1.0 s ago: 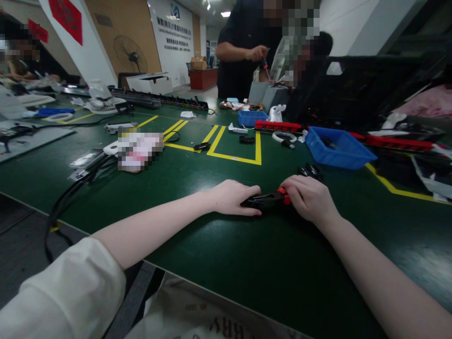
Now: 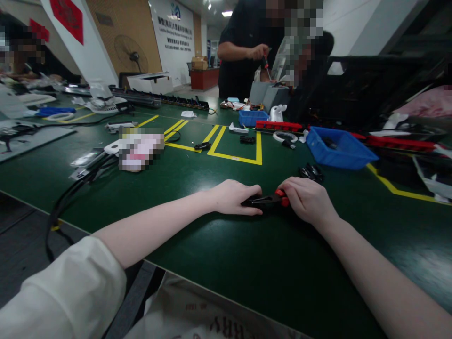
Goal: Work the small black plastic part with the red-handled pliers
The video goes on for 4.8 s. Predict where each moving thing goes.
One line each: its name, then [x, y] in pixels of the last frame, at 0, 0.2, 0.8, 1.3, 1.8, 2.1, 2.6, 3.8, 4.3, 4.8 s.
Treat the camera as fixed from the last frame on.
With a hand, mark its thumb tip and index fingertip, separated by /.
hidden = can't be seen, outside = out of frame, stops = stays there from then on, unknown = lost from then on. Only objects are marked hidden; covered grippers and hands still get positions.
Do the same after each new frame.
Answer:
right hand: [284, 185]/[279, 193] [283, 185]/[279, 193] [282, 186]/[280, 194] [271, 195]/[278, 194] [266, 198]/[279, 196] [267, 197]/[281, 196] [268, 197]/[280, 194] [266, 197]/[279, 197] [264, 202]/[277, 197] [267, 199]/[279, 195]

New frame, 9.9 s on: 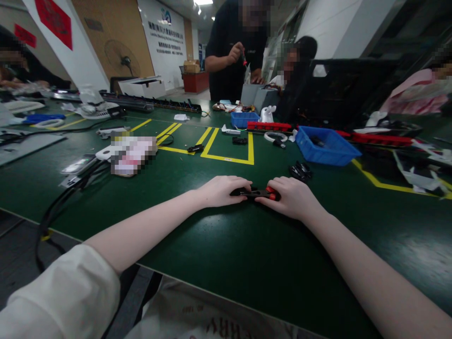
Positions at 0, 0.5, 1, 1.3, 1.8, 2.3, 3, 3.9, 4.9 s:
red-handled long-nose pliers: [268, 194] [270, 193] [278, 189] [278, 190] [285, 192] [289, 198] [294, 200] [291, 202] hidden
left hand: [244, 199]/[250, 193] [247, 196]/[246, 196] [246, 194]/[245, 195] stops
right hand: [257, 198]/[272, 197] [257, 197]/[273, 196] [267, 192]/[279, 190] [269, 194]/[274, 187] [290, 204]/[290, 185] [292, 209]/[293, 189] [300, 210]/[296, 189] [299, 211]/[293, 189] unknown

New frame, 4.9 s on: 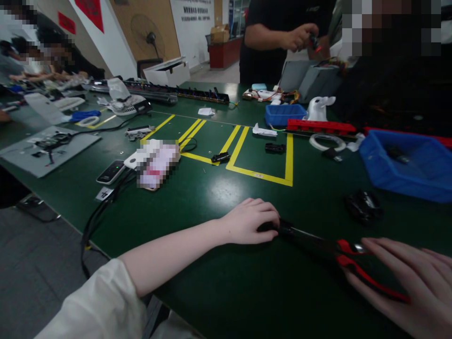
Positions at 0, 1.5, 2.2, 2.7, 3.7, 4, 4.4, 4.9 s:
small black plastic part: [278, 227] [282, 233] [284, 234] [286, 236] stops
left hand: [276, 235]/[276, 229] [277, 240]/[281, 236] [277, 241]/[281, 237] [278, 242]/[283, 237] [279, 244]/[285, 241] stops

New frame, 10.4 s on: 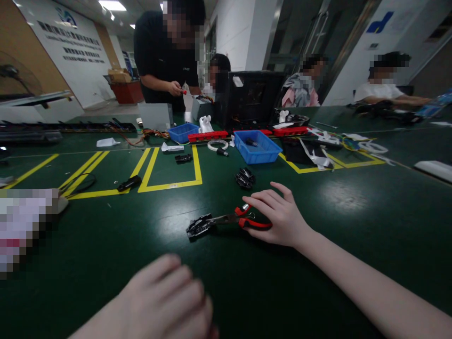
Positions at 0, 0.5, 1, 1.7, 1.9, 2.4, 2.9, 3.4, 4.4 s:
red-handled long-nose pliers: [239, 218] [236, 216] [236, 223] [235, 225] [234, 224] [237, 225] stops
small black plastic part: [200, 227] [197, 233] [192, 231] [194, 236] [194, 235] [197, 234] stops
left hand: [196, 285]/[203, 265] [198, 238]/[204, 229] [195, 237]/[203, 233] [195, 240]/[200, 236] [195, 241]/[200, 237] stops
right hand: [248, 224]/[243, 200] [242, 221]/[239, 198] [242, 229]/[236, 207] [240, 232]/[238, 212] stops

